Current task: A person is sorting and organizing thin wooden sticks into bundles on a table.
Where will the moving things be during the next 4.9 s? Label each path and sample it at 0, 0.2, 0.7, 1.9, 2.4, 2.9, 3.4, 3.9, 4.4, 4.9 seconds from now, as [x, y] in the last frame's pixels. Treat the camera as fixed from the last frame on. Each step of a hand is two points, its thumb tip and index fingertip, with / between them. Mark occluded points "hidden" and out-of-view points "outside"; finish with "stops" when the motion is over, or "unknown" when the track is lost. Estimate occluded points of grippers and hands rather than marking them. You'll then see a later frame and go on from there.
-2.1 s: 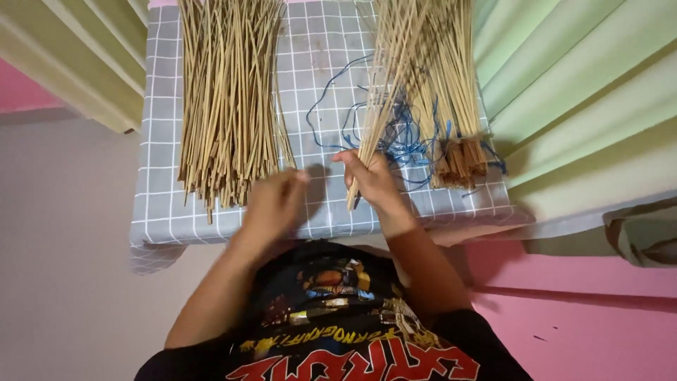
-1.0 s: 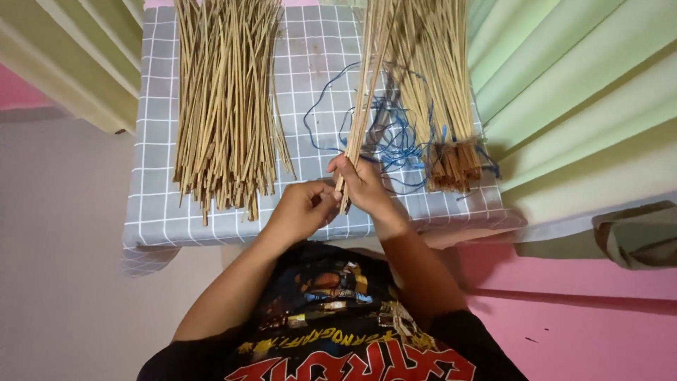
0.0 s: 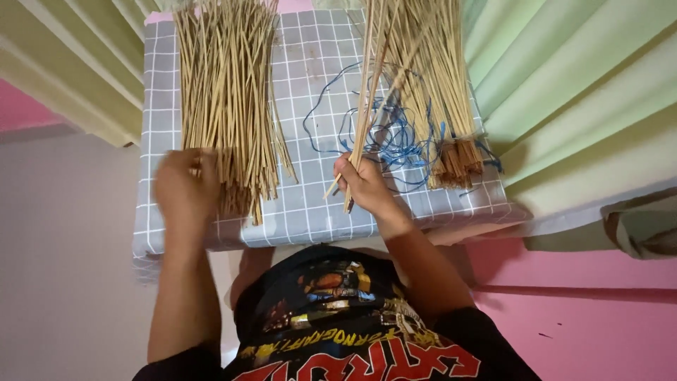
small bunch of thin wooden sticks: [366, 97] [362, 96] [363, 96] [373, 98] [364, 98] [346, 105] [361, 98] [355, 96] [339, 83] [299, 47]
left hand: [207, 156]/[204, 154] [325, 200]/[328, 199] [178, 157]/[181, 171] [214, 156]/[224, 170] [287, 177]/[286, 177] [336, 200]/[341, 205] [185, 153]/[195, 167] [233, 166]/[220, 171] [219, 144]/[211, 157] [296, 122]/[296, 129]
right hand: [341, 156]/[335, 175] [333, 161]/[328, 176] [349, 151]/[332, 150] [356, 147]/[342, 170] [350, 149]/[338, 172] [337, 156]/[332, 182] [349, 149]/[344, 179] [336, 142]/[333, 177] [333, 127]/[341, 166] [291, 82]/[294, 113]

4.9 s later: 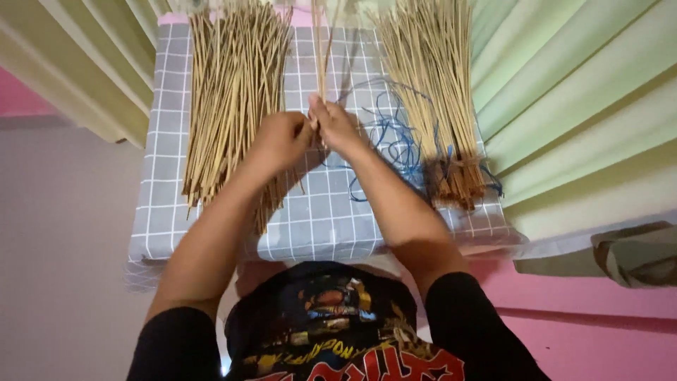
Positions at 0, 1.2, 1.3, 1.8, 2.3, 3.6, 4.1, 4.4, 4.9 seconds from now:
small bunch of thin wooden sticks: [322, 64] [359, 70] [348, 78] [343, 92] [345, 95] [321, 89] [226, 101] [255, 85] [247, 77]
left hand: [313, 135]/[311, 142] [253, 154]/[245, 160] [309, 159]/[301, 157] [319, 146]/[324, 130] [226, 167]/[228, 161] [179, 152]/[178, 155] [185, 150]/[187, 162] [193, 156]/[189, 159] [193, 157]/[193, 155]
right hand: [309, 96]/[308, 126] [351, 100]/[339, 113] [339, 106]/[328, 117] [333, 114]/[323, 123] [339, 115]/[324, 122] [332, 129]/[325, 124] [290, 147]/[290, 161] [300, 131]/[294, 135] [285, 141]/[285, 126]

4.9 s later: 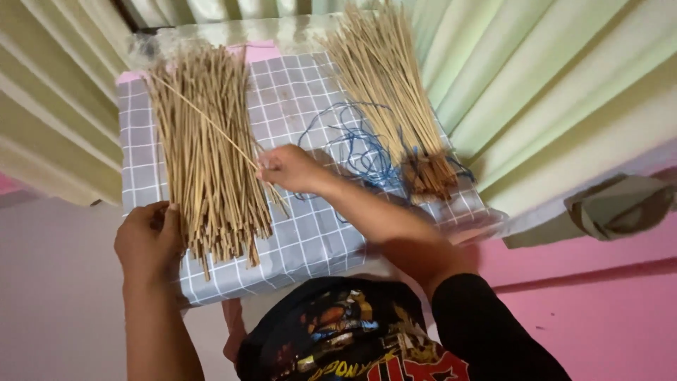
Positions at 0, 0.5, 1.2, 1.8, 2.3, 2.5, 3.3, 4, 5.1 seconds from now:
thick bundle of thin wooden sticks: hidden hidden [423, 106] [450, 87] [355, 82] [307, 72] [283, 92] [265, 69] [165, 172]
short pale tie string: hidden hidden hidden hidden [358, 125] [325, 133] [306, 153] [326, 160] [292, 148]
left hand: [171, 208]/[171, 205] [179, 209]/[180, 199] [179, 205]/[177, 200] [171, 206]/[180, 207] [288, 184]/[286, 178] [315, 140]/[316, 133] [289, 149]/[290, 139] [302, 168]/[309, 179] [259, 139]/[265, 146]
right hand: [258, 174]/[255, 160] [271, 182]/[273, 174] [446, 158]/[437, 144] [468, 142]/[477, 114] [359, 137]/[398, 91] [324, 143]/[357, 101] [310, 161]/[327, 115] [336, 154]/[320, 140] [363, 123]/[358, 140]

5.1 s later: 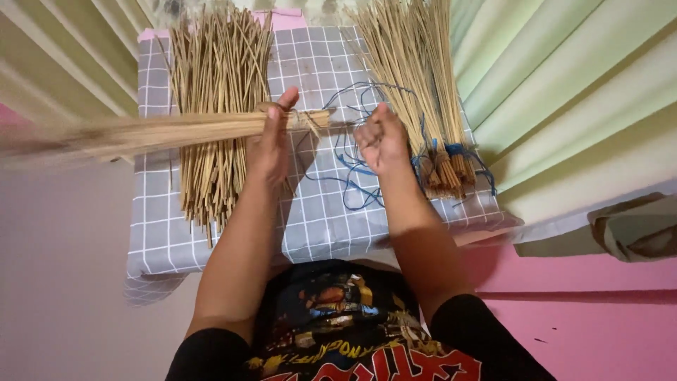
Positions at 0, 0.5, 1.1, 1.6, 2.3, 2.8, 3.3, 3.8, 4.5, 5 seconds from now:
thick bundle of thin wooden sticks: [175, 131] [167, 119] [188, 107] [163, 128] [148, 128] [181, 116] [217, 98] [227, 100] [234, 108] [244, 110]
tangled blue twine: [358, 148] [358, 148] [358, 148] [358, 148] [358, 148] [358, 148] [358, 148] [365, 148] [362, 150] [387, 142]
short pale tie string: [307, 122] [298, 128] [318, 135] [298, 122] hidden hidden hidden hidden hidden hidden
left hand: [273, 108]/[279, 116] [264, 109]/[274, 119] [275, 109]/[285, 118] [238, 107]/[264, 99] [212, 112]/[239, 125] [245, 106]/[250, 120] [255, 102]/[252, 109] [264, 104]/[258, 116] [270, 107]/[264, 117] [274, 109]/[260, 107]
right hand: [385, 104]/[378, 122] [377, 111]/[385, 89] [330, 141]/[319, 131] [415, 107]/[412, 98] [613, 58]/[634, 25] unknown

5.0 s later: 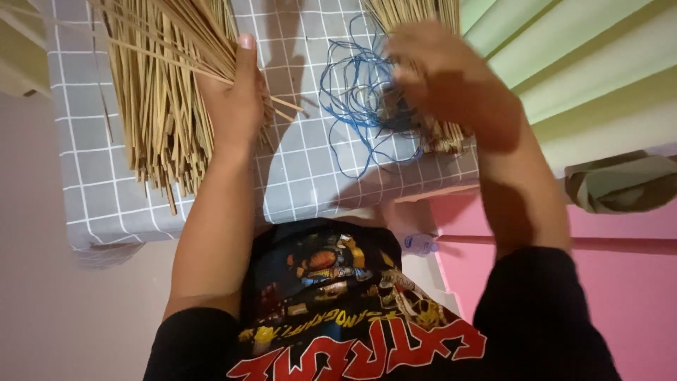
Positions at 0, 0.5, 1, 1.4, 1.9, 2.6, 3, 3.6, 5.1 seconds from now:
thick bundle of thin wooden sticks: [201, 37] [225, 15] [302, 1] outside outside outside outside [318, 10] [322, 13]
left hand: [246, 38]/[223, 33] [277, 46]/[251, 25] [310, 67]/[309, 54] [299, 59]/[292, 42] [276, 50]/[284, 36] [293, 51]/[305, 51] [225, 53]/[230, 57] [265, 79]/[261, 82] [310, 128]/[313, 135]
right hand: [394, 70]/[387, 50] [316, 110]/[332, 36] [301, 96]/[286, 56] [302, 91]/[292, 73] [299, 104]/[303, 97] [302, 93]/[306, 73] [331, 62]/[337, 48] [298, 92]/[303, 72] [301, 88]/[301, 78]

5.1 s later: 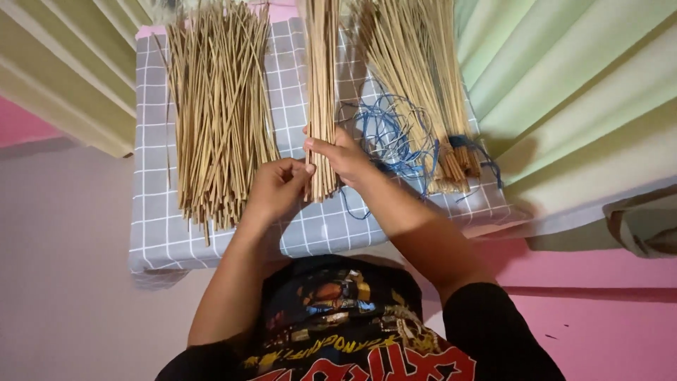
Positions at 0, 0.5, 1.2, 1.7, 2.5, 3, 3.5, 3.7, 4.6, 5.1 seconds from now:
thick bundle of thin wooden sticks: [323, 85] [335, 82] [333, 89] [326, 91] [332, 89] [319, 97] [334, 90] [327, 97] [337, 89] [330, 90]
left hand: [314, 171]/[316, 177] [228, 150]/[222, 155] [262, 158]/[270, 178] [291, 170]/[290, 167] [239, 158]/[234, 162] [297, 178]/[302, 179] [228, 154]/[227, 153] [289, 168]/[291, 169] [233, 162]/[233, 166] [223, 99]/[192, 107]

